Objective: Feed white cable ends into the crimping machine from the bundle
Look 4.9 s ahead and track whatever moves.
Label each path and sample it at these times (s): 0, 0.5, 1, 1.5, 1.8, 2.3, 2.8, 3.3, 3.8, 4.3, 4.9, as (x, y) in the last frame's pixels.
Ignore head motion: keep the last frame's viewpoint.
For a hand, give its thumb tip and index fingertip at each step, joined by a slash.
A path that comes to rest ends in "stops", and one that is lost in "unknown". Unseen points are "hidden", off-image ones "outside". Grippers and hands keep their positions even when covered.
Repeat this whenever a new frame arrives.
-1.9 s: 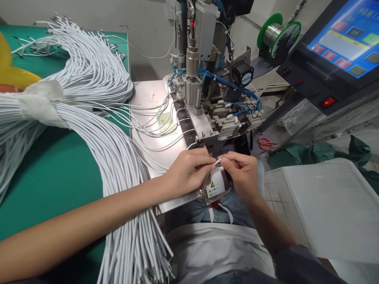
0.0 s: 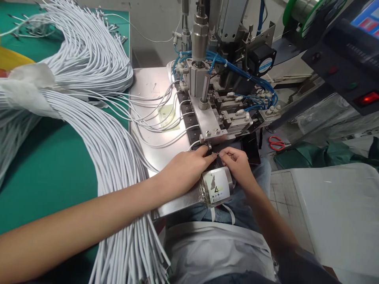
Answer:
white cable: (213, 155) (214, 156) (202, 147) (205, 144) (192, 128) stops
white cable: hidden hidden hidden hidden (154, 258) (221, 168) (221, 162) (220, 161) (219, 163) (216, 154) (215, 154)
left hand: (201, 165)/(215, 157) (202, 164)/(214, 155) (188, 159)/(192, 161) (189, 157)/(196, 161) (209, 179)/(212, 181) (224, 173)/(222, 169) (217, 164)/(223, 168) (217, 164)/(215, 169) (211, 160)/(211, 169) (206, 161)/(208, 165) (201, 164)/(213, 159)
right hand: (219, 153)/(220, 159) (218, 152)/(219, 157) (229, 170)/(225, 175) (165, 240)/(164, 249) (161, 246)/(163, 258) (225, 168)/(228, 165) (226, 160)/(221, 161) (224, 159)/(219, 166) (223, 162)/(221, 171) (225, 153)/(219, 158) (217, 151)/(221, 159)

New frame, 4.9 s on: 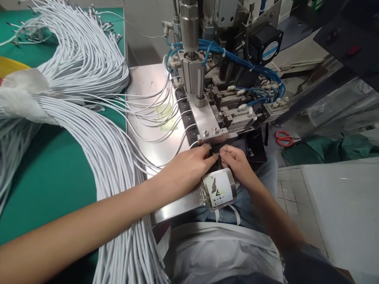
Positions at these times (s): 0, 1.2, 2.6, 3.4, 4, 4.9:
white cable: (216, 155) (200, 144) (188, 141) stops
left hand: (202, 165)/(214, 159) (187, 159)/(191, 161) (210, 159)/(215, 161) (204, 157)/(208, 159) (207, 161)/(207, 164) (204, 163)/(214, 157)
right hand: (218, 151)/(223, 159) (190, 228)/(186, 230) (217, 157)/(215, 157) (218, 156)/(219, 168) (224, 154)/(220, 157) (218, 151)/(221, 156)

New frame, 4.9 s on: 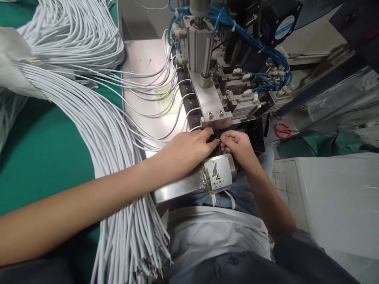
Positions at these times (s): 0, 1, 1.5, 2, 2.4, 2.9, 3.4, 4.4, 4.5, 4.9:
white cable: (217, 141) hidden hidden hidden hidden hidden (183, 94) stops
white cable: hidden (155, 227) (222, 141) (219, 138) (217, 137) (217, 141) stops
left hand: (204, 148)/(214, 143) (206, 149)/(206, 155) (216, 139)/(221, 143) (214, 139)/(218, 144) (213, 139)/(214, 146) (211, 141)/(213, 147) (204, 147)/(207, 148) (204, 148)/(213, 145) stops
right hand: (219, 137)/(222, 142) (180, 217)/(181, 224) (226, 137)/(225, 135) (223, 136)/(218, 137) (222, 134)/(215, 142) (224, 136)/(222, 152) (225, 139)/(223, 143) (221, 140)/(221, 144) stops

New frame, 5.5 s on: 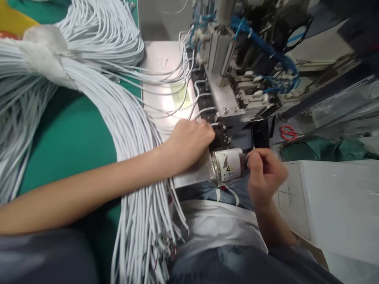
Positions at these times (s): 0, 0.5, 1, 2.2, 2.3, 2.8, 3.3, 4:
white cable: (214, 125) (208, 103) stops
white cable: hidden (203, 190) (252, 146) (242, 138) (241, 137) (244, 137) (240, 130) (233, 133)
left hand: (202, 136)/(202, 138) (237, 158)/(237, 159) (240, 147)/(241, 154) (232, 136)/(224, 147) (230, 136)/(221, 147) (238, 142)/(243, 145) (232, 138)/(234, 144) (221, 139)/(221, 144)
right hand: (248, 155)/(242, 161) (216, 191)/(211, 193) (250, 149)/(246, 146) (242, 141)/(234, 141) (242, 140)/(234, 144) (246, 133)/(237, 138) (244, 134)/(241, 131) (236, 134)/(235, 139)

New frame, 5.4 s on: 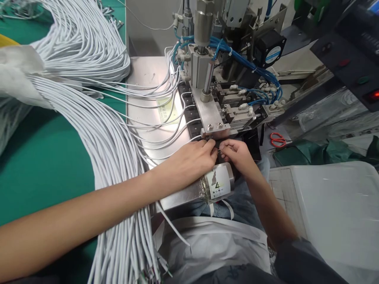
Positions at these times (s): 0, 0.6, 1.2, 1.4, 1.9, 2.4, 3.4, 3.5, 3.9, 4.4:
white cable: (217, 149) (201, 144) (192, 121) stops
white cable: (178, 233) (178, 233) (226, 181) (231, 160) (226, 159) (224, 161) (220, 159) (220, 160) (219, 154) (220, 150)
left hand: (205, 157)/(211, 154) (186, 154)/(190, 157) (228, 175)/(216, 170) (221, 162)/(222, 161) (221, 160)/(227, 163) (218, 162)/(221, 166) (216, 159)/(216, 166) (218, 162)/(220, 167) (213, 157)/(213, 165) (214, 155)/(215, 160)
right hand: (219, 147)/(220, 151) (231, 173)/(228, 180) (224, 180)/(227, 182) (233, 162)/(234, 155) (231, 157)/(226, 157) (227, 160)/(221, 162) (225, 155)/(222, 166) (226, 155)/(220, 162) (227, 153)/(223, 149) (228, 148)/(225, 150)

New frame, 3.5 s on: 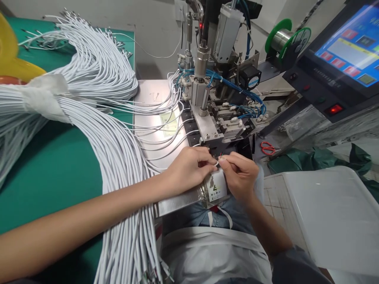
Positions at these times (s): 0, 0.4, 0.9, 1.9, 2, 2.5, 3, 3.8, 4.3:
white cable: (217, 163) (216, 158) (216, 154) (218, 157) (217, 156) stops
left hand: (215, 166)/(217, 170) (211, 162)/(211, 169) (212, 160)/(213, 164) (213, 161)/(216, 166) (210, 162)/(215, 166) (203, 165)/(208, 162) (203, 165)/(209, 162) stops
right hand: (221, 160)/(217, 165) (222, 158)/(219, 154) (223, 154)/(220, 156) (223, 154)/(221, 158) (222, 155)/(222, 159) (217, 157)/(218, 159) (216, 156)/(216, 159) (217, 158)/(219, 161) (216, 155)/(216, 158)

